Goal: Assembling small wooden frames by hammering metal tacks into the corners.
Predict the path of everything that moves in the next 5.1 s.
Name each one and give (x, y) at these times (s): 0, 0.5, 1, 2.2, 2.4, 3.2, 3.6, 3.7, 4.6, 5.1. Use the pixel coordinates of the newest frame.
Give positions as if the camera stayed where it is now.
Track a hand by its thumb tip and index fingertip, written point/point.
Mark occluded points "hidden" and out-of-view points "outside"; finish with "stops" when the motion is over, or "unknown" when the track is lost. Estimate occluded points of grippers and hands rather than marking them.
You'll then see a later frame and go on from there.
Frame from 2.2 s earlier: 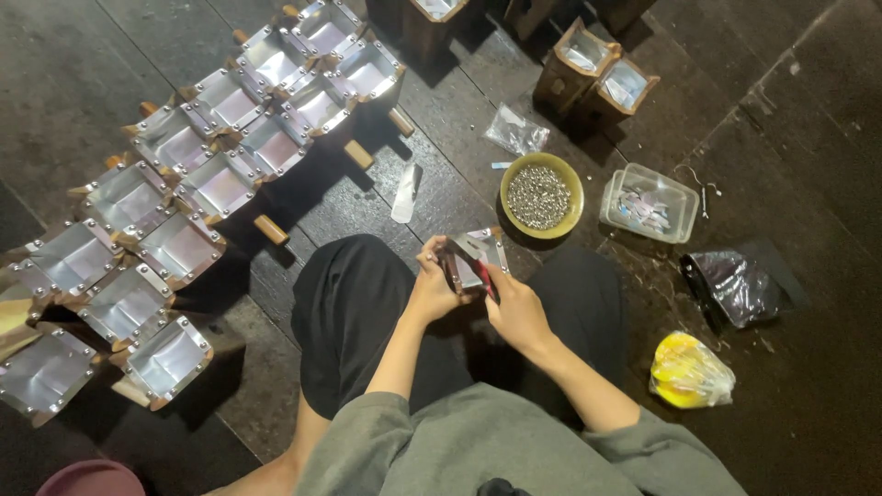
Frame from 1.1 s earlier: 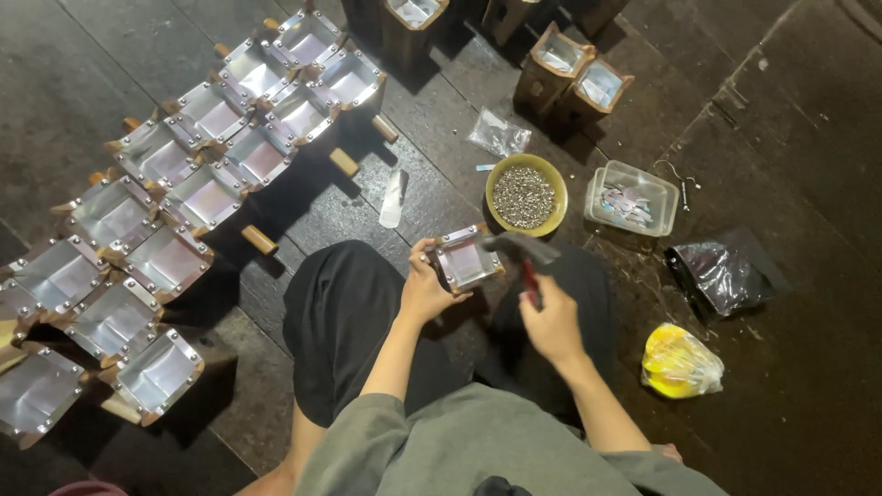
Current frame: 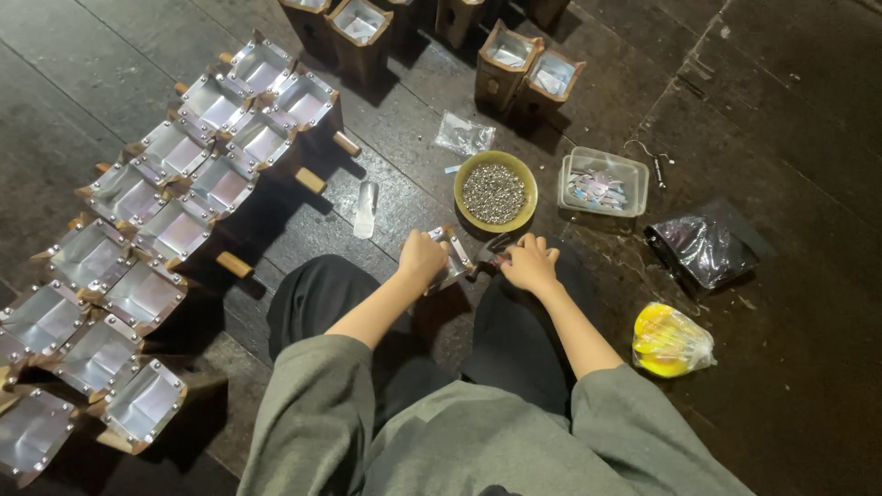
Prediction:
small bluish metal strip: hidden hidden hidden (542, 306) (554, 330) (559, 336) (559, 331) (553, 320) (548, 320) (474, 325)
left hand: (441, 254)/(434, 251) (436, 255)/(439, 253) (437, 249)/(443, 244) (531, 308)/(515, 296) (549, 327)/(525, 314) (554, 330)/(532, 315) (554, 327)/(535, 312) (550, 320)/(534, 307) (544, 318)/(534, 297) (473, 327)/(457, 318)
right hand: (507, 266)/(511, 258) (497, 263)/(500, 248) (513, 281)/(515, 271) (537, 234)/(539, 226) (535, 234)/(537, 227) (532, 236)/(532, 231) (531, 237)/(531, 232) (531, 238)/(531, 232) (529, 238)/(529, 232) (539, 236)/(540, 229)

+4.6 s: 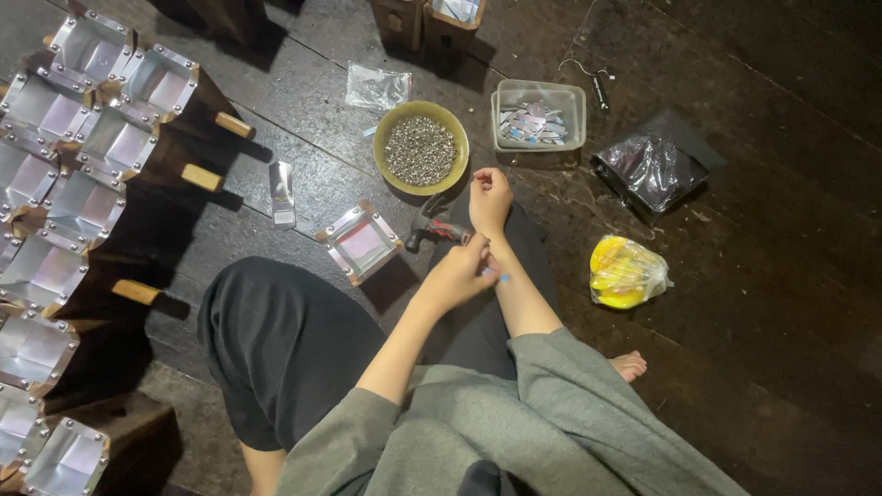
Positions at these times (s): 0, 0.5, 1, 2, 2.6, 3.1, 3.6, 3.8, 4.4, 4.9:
small bluish metal strip: (502, 278) (424, 297) (422, 288) (389, 256) (394, 254) (396, 253) (384, 245) stops
left hand: (497, 277)/(484, 256) (424, 299)/(404, 294) (420, 289)/(404, 313) (394, 275)/(367, 268) (385, 266)/(375, 272) (385, 266)/(377, 270) (389, 265)/(373, 271) (386, 263)/(368, 268) stops
right hand: (476, 182)/(475, 176) (488, 177)/(487, 169) (454, 223)/(459, 215) (408, 254)/(405, 246) (408, 252)/(402, 244) (398, 257)/(419, 233) (388, 247)/(389, 216) (383, 247)/(377, 212) stops

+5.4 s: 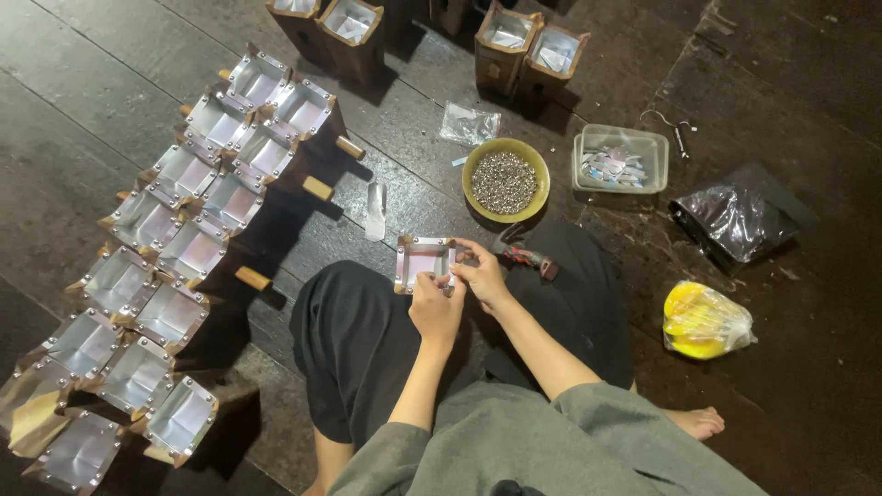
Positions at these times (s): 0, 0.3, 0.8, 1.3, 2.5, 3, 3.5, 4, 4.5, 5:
red-handled claw hammer: (521, 255) (521, 255) (521, 255) (521, 255) (512, 240) (486, 262) (510, 259) (603, 298) (573, 293) (573, 293)
left hand: (457, 282)/(438, 282) (413, 264)/(419, 268) (447, 244)/(445, 242) (448, 245)/(446, 241) (451, 250)/(451, 244) (448, 252)/(453, 246) (449, 250)/(454, 245) (454, 260)/(436, 224) (452, 259)/(430, 245) (448, 259)/(425, 248)
right hand: (450, 269)/(454, 240) (452, 264)/(455, 237) (450, 265)/(455, 239) (450, 263)/(456, 238) (515, 263)/(520, 245) (497, 280)/(496, 249) (516, 284)/(519, 252) (603, 319)/(608, 302) (507, 259)/(513, 234) (490, 188)/(481, 194)

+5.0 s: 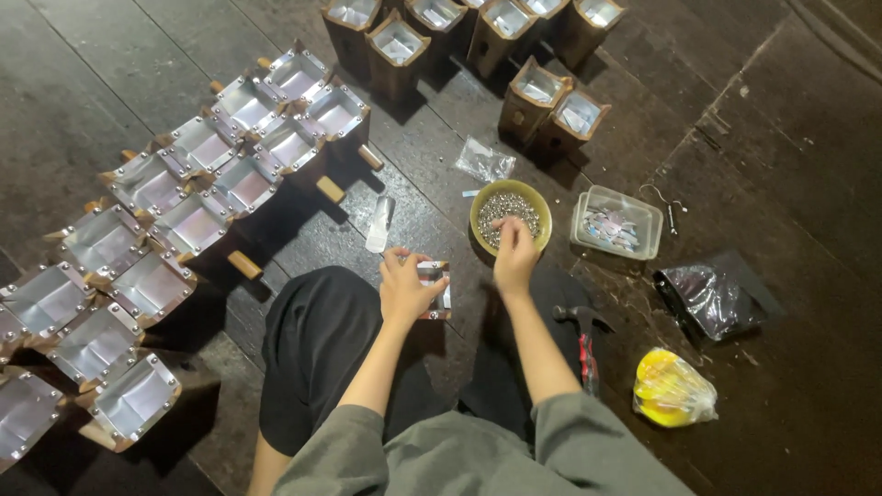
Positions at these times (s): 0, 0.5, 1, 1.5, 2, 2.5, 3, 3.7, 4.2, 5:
red-handled claw hammer: (586, 346) (586, 346) (586, 346) (586, 346) (586, 346) (586, 346) (586, 346) (582, 344) (505, 297) (481, 296)
right hand: (500, 225)/(490, 228) (489, 238)/(492, 238) (500, 241)/(502, 242) (513, 221)/(512, 226) (450, 266)/(452, 269) (443, 260)/(448, 271) (440, 263)/(450, 275) (575, 360)/(597, 362) (509, 331)/(520, 302) (487, 320)/(492, 291)

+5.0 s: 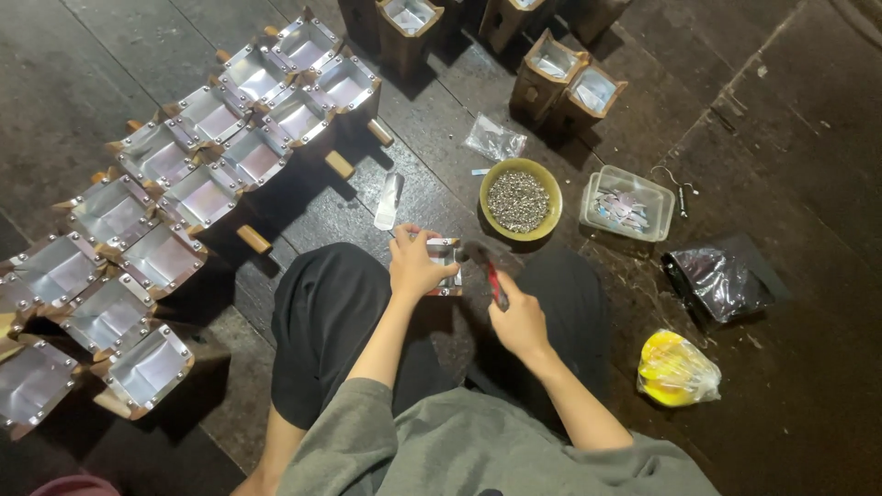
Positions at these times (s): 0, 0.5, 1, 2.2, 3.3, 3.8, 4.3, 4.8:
red-handled claw hammer: (493, 280) (496, 288) (595, 330) (584, 335) (584, 335) (584, 335) (584, 335) (583, 322)
wooden frame with metal liner: (440, 267) (440, 266) (431, 269) (448, 281) stops
left hand: (459, 271)/(436, 248) (460, 272)/(436, 247) (427, 272)/(404, 246) (452, 317)/(462, 309) (409, 275)/(382, 277) (406, 272)/(410, 273) (411, 273)/(415, 274) (421, 275)/(423, 273)
right hand: (496, 304)/(501, 275) (499, 312)/(505, 287) (584, 352)/(586, 331) (480, 327)/(482, 300) (422, 322)/(421, 293) (428, 319)/(422, 292) (477, 337)/(477, 301) (566, 341)/(582, 336)

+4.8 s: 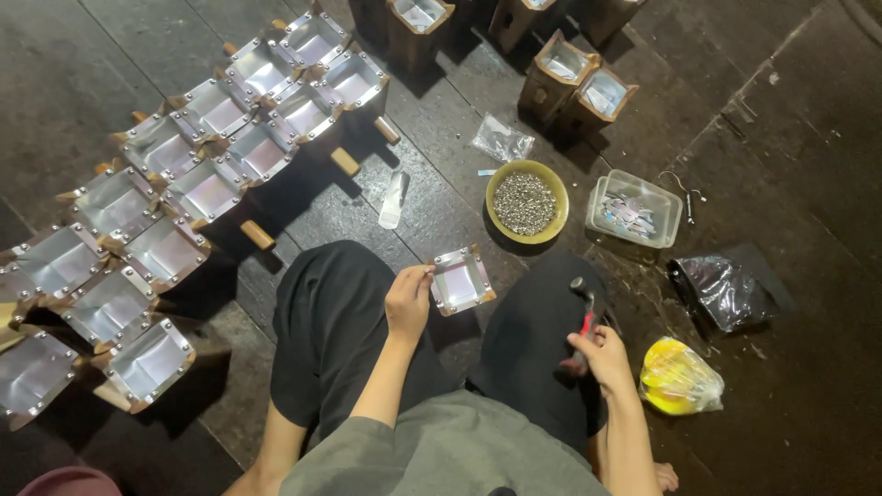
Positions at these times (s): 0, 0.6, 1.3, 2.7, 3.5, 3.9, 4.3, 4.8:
red-handled claw hammer: (588, 321) (468, 302) (504, 301) (582, 330) stops
left hand: (429, 271)/(431, 270) (423, 277)/(434, 279) (428, 278)/(438, 277) (432, 271)/(437, 275) (431, 279)/(404, 274) (432, 280)/(408, 269) (435, 280)/(408, 275) (440, 288)/(412, 279)
right hand: (571, 340)/(586, 335) (476, 326)/(469, 293) (503, 329)/(502, 297) (524, 230)/(529, 229) (510, 212)/(508, 211) (429, 269)/(429, 272) (427, 272)/(431, 276) (476, 267)/(469, 270)

